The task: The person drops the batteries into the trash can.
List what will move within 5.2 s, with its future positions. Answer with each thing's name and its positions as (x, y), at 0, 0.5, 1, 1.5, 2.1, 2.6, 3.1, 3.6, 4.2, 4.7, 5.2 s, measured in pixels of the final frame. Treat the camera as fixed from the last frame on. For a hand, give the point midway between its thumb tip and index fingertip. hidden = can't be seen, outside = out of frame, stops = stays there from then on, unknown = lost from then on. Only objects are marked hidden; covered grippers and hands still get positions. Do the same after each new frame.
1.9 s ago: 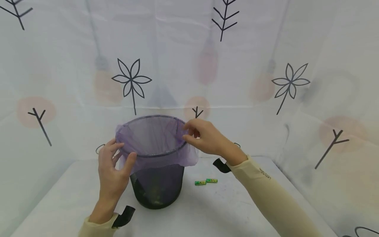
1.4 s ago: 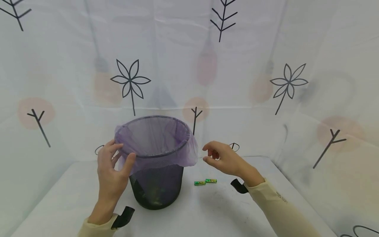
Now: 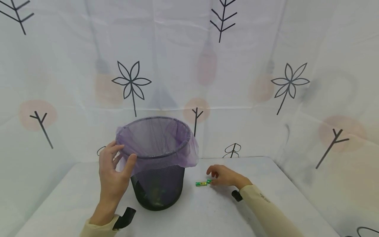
green and yellow battery: (210, 182) (211, 181) (211, 182) (211, 181) (213, 163) (206, 142) (181, 131) (160, 132) (155, 136) hidden hidden
right hand: (214, 181) (215, 184) (215, 186) (216, 184) (218, 166) (212, 146) (187, 134) (165, 134) (159, 139) (159, 139) (167, 133)

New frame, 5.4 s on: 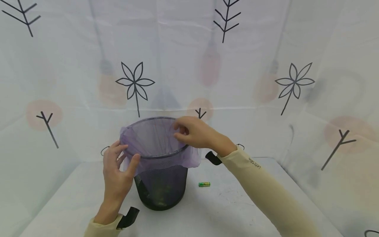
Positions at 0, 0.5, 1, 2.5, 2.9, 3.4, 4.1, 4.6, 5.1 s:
right hand: (180, 134) (201, 142) (210, 159) (205, 187) (205, 188) (208, 187) (209, 189) stops

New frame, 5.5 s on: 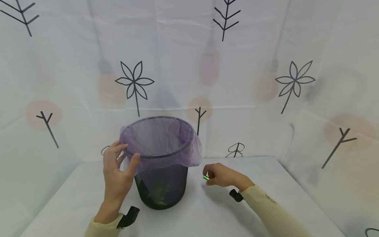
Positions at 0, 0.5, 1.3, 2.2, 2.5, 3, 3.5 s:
green and yellow battery: (206, 178) (212, 154) (176, 128) (162, 135) (160, 135) hidden hidden
right hand: (211, 181) (216, 157) (182, 131) (165, 137) (163, 138) (163, 140) (163, 136)

